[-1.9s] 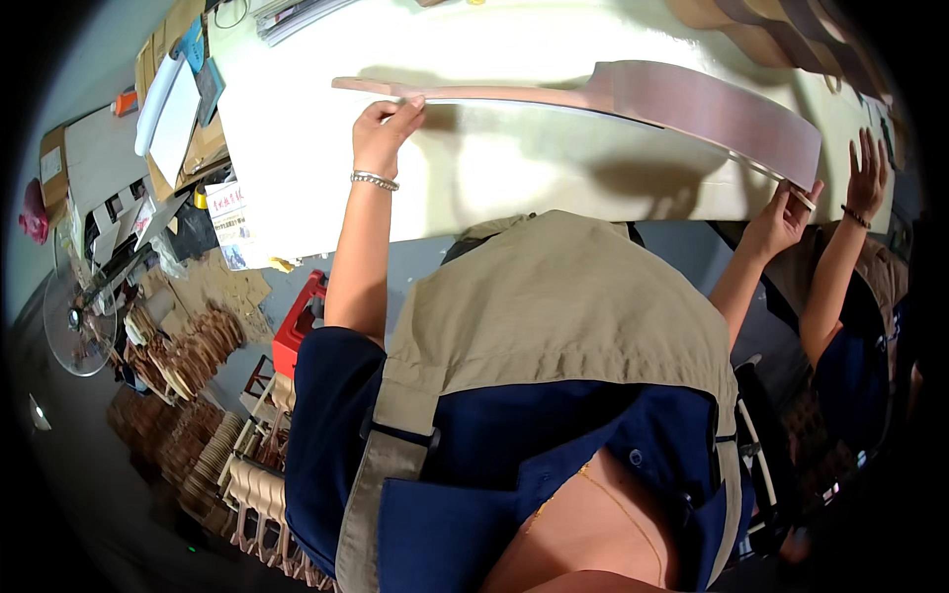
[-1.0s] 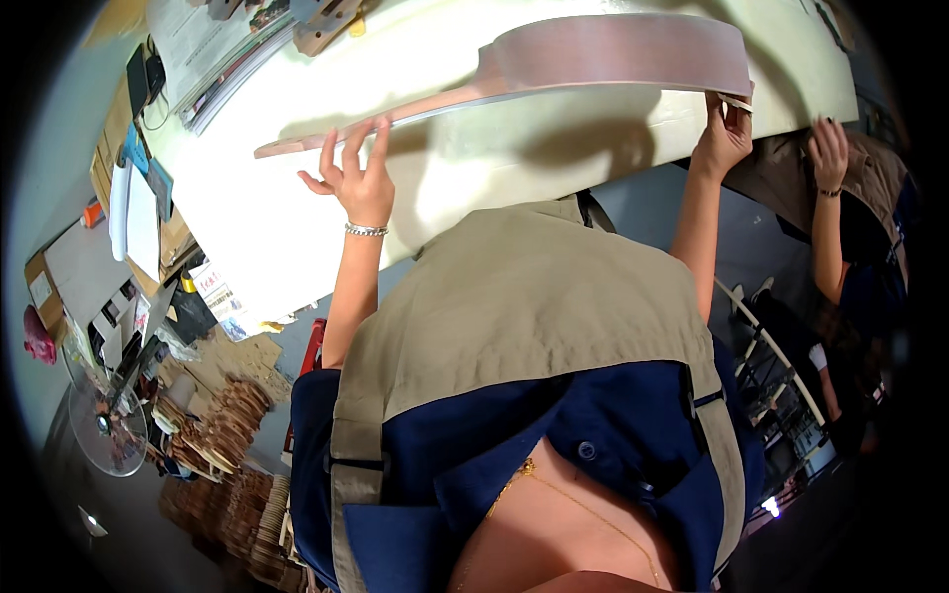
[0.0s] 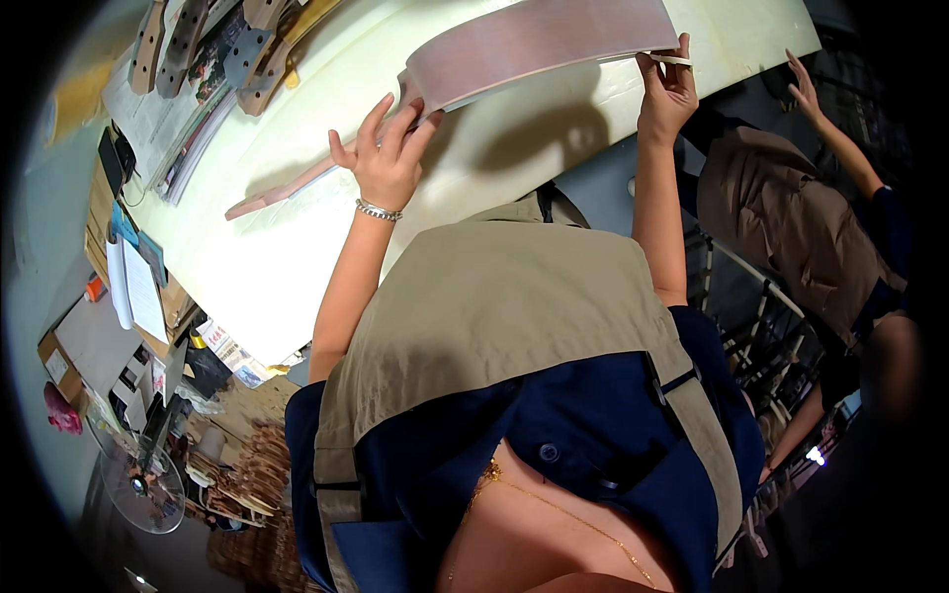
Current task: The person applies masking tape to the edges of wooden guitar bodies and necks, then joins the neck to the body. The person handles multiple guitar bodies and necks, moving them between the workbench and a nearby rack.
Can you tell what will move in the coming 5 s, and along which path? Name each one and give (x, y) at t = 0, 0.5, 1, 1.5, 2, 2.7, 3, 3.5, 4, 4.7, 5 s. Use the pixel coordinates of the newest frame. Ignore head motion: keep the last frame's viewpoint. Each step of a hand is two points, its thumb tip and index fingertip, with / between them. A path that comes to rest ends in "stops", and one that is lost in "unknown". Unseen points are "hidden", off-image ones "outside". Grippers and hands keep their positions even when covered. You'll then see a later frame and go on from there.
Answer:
small wooden guitar with solid headstock: (460, 67) (477, 59) (547, 9) hidden outside (394, 42) (380, 129) (367, 121) (89, 279) (324, 194) (313, 191)
thin roll of white masking tape: (672, 59) (658, 65) (668, 56) (910, 266) (898, 320) (899, 344) hidden hidden (318, 221) (410, 139) (439, 152)
left hand: (427, 121)/(428, 128) (455, 121)/(497, 101) (523, 70)/outside unknown
right hand: (639, 56)/(680, 36) (628, 71)/(651, 53) (606, 37)/(681, 31) unknown

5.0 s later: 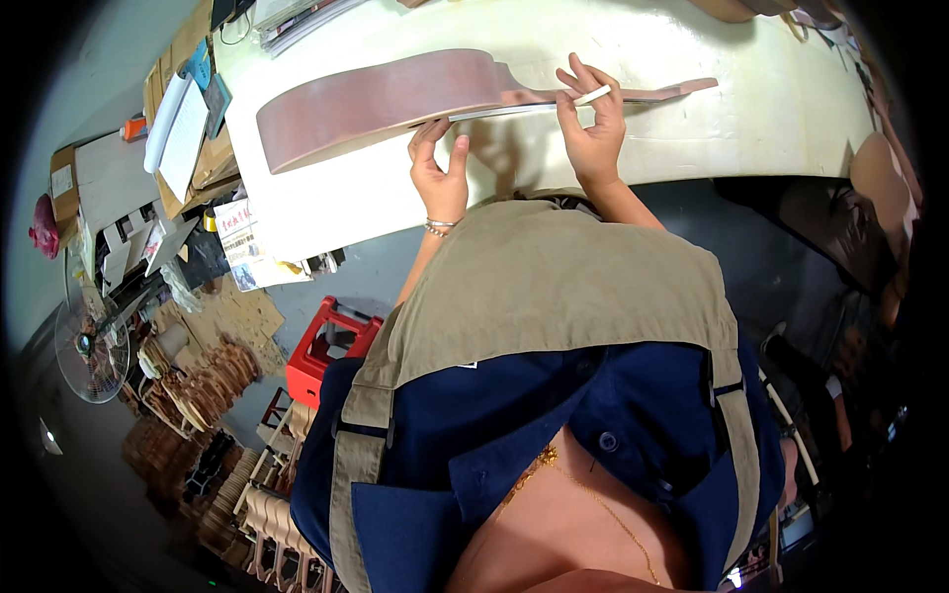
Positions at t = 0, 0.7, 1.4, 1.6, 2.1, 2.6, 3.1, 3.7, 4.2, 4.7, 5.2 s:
small wooden guitar with solid headstock: (442, 86) (459, 82) (466, 81) (475, 80) (487, 75) (497, 73) (477, 71) (447, 85) (452, 95) (406, 91) (401, 107)
thin roll of white masking tape: (592, 96) (607, 108) (716, 109) (714, 108) (710, 111) (704, 106) (702, 165) (728, 121) stops
left hand: (464, 139)/(447, 120) (442, 132)/(448, 126) (461, 141)/(472, 119) (477, 141)/(493, 110) (533, 145)/(566, 102) (639, 99)/(641, 83) (642, 99)/(636, 94) (577, 115)/(570, 99) (603, 129)/(600, 109) (506, 114)/(499, 91) (363, 122)/(355, 100)
right hand: (561, 95)/(570, 58) (572, 104)/(593, 66) (693, 101)/(713, 84) (693, 100)/(713, 85) (690, 103)/(712, 88) (683, 97)/(705, 84) (693, 142)/(700, 143) (612, 152)/(621, 99) unknown

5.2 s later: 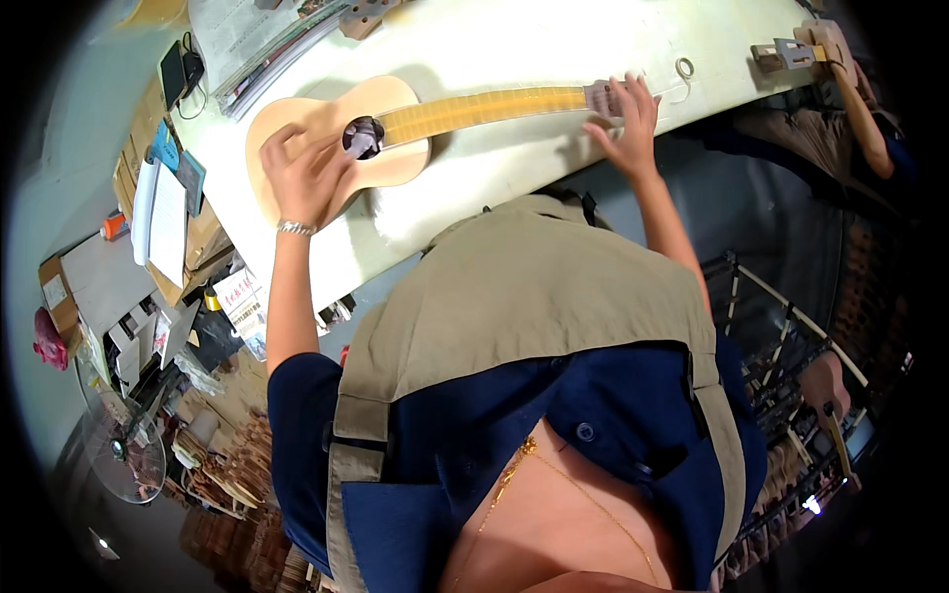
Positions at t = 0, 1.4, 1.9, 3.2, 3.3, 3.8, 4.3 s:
small wooden guitar with solid headstock: (383, 130) (794, 469) (763, 440) (772, 444) stops
small wooden guitar with slotted headstock: hidden hidden hidden hidden hidden (771, 102) (808, 110)
thin roll of white masking tape: (685, 68) (685, 68) (685, 68) (683, 76) (679, 78) (685, 119) (671, 91)
left hand: (344, 158)/(331, 138) (697, 276)/(719, 248) (694, 269)/(704, 246) outside outside (473, 94)/(472, 78) (501, 84)/(499, 61)
right hand: (594, 115)/(615, 82) (789, 514)/(784, 515) (773, 494)/(770, 488) (665, 73)/(673, 76) (661, 82)/(666, 87) (659, 118)/(653, 111) (629, 88)/(628, 58)

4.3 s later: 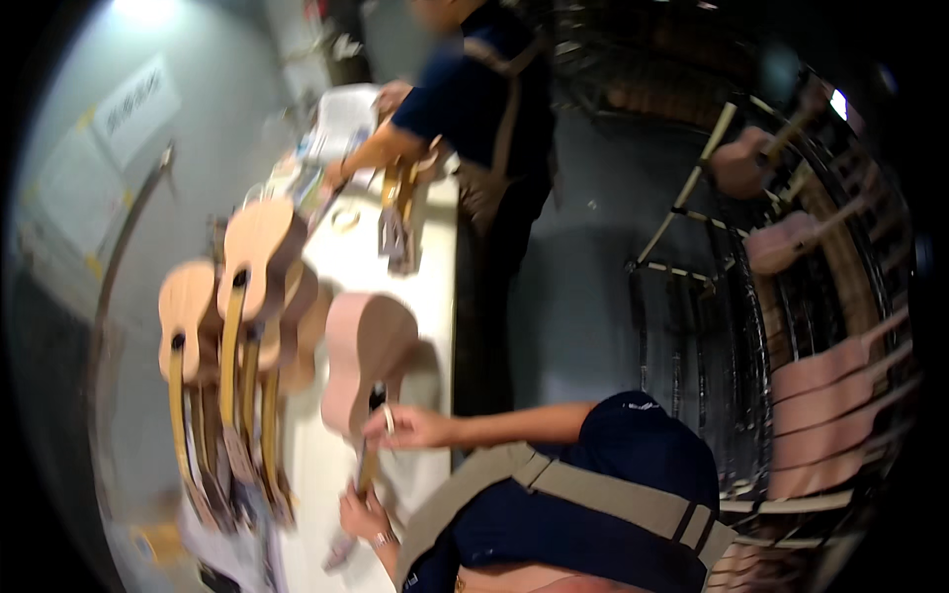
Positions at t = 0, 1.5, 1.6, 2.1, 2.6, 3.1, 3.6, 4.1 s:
small wooden guitar with slotted headstock: (360, 397) (358, 436) (359, 435) (359, 433) (352, 435) (361, 421) (357, 412) (345, 368)
thin roll of white masking tape: (389, 421) (435, 276) (437, 276) (438, 278) (433, 288) (427, 295) (426, 306) (407, 293)
left hand: (370, 487)/(353, 481) (375, 541)/(379, 540) (375, 541)/(379, 540) (375, 548)/(369, 543) (386, 545)/(372, 527) (392, 476)/(389, 449) (397, 447)/(401, 432) (358, 385)/(294, 344)
right hand: (383, 444)/(365, 430) (432, 289)/(429, 255) (436, 289)/(430, 255) (436, 291)/(430, 257) (432, 301)/(424, 270) (427, 309)/(420, 274) (424, 319)/(421, 289) (392, 321)/(410, 265)

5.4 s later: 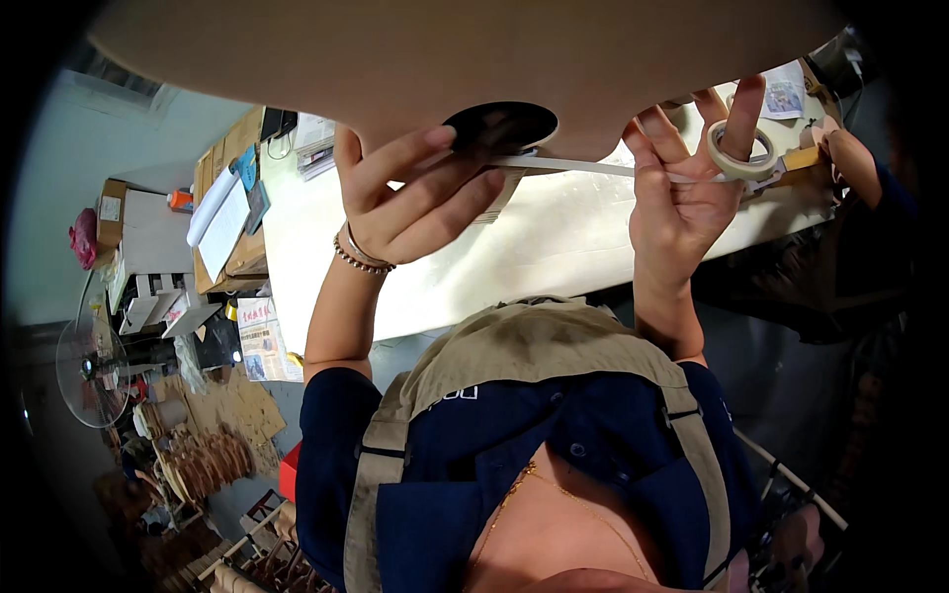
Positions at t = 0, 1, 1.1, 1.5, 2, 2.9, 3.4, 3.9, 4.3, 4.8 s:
small wooden guitar with slotted headstock: (497, 77) (507, 84) (494, 79) (320, 121) (419, 220) (453, 231) stops
thin roll of white masking tape: (741, 148) (781, 141) (770, 132) (466, 171) (501, 233) (542, 243) (676, 257) (673, 248) stops
left hand: (486, 173)/(502, 181) (495, 169)/(518, 161) (497, 172)/(513, 156) (370, 183)/(361, 169) (440, 273)/(417, 256) (445, 276)/(445, 268) (429, 270)/(439, 261) (455, 273)/(459, 260) (474, 279)/(483, 250) (526, 279)/(556, 248)
right hand: (647, 150)/(747, 83) (665, 127)/(794, 78) (655, 125)/(774, 64) (425, 215)/(473, 128) (511, 256)/(488, 212) (532, 248)/(527, 226) (659, 248)/(679, 235) (654, 245)/(675, 225) (653, 244)/(674, 226) (649, 245)/(668, 227)

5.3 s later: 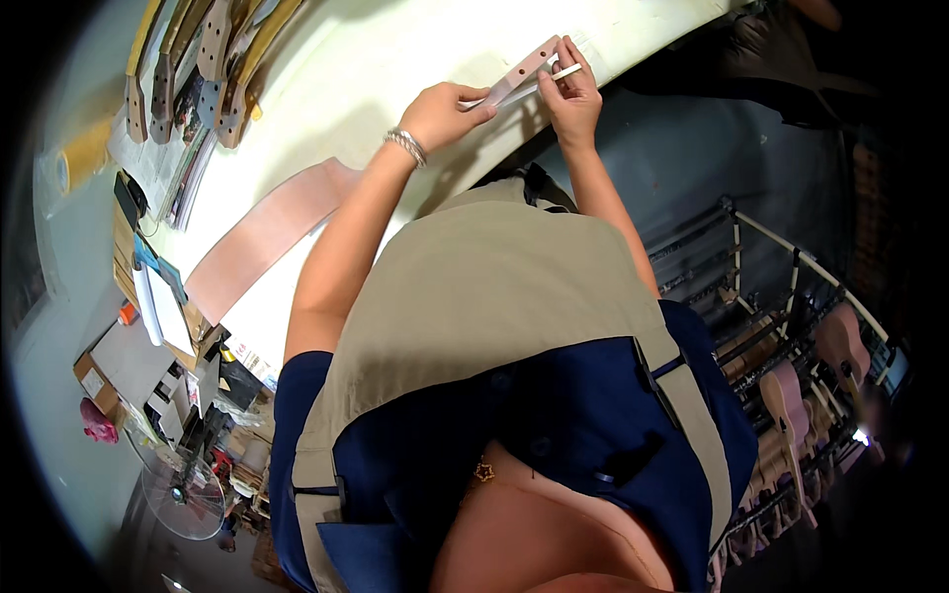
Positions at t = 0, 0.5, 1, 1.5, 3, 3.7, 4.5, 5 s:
small wooden guitar with slotted headstock: (308, 196) (294, 210) (284, 219) (295, 221) (390, 223) (767, 452) (776, 421) (776, 421)
thin roll of white masking tape: (566, 71) (639, 120) (579, 53) stops
left hand: (490, 107)/(484, 90) (489, 111)/(487, 106) (403, 149)/(397, 137) (451, 148)/(436, 122) (305, 291)/(283, 242) (653, 295)/(681, 256) (623, 209)/(626, 176) unknown
right hand: (541, 73)/(558, 44) (618, 106)/(629, 98) (479, 158)/(453, 95) (466, 145)/(450, 108) (585, 193)/(567, 159) (776, 506)/(770, 516) (774, 353)/(779, 365) (561, 179)/(562, 168)

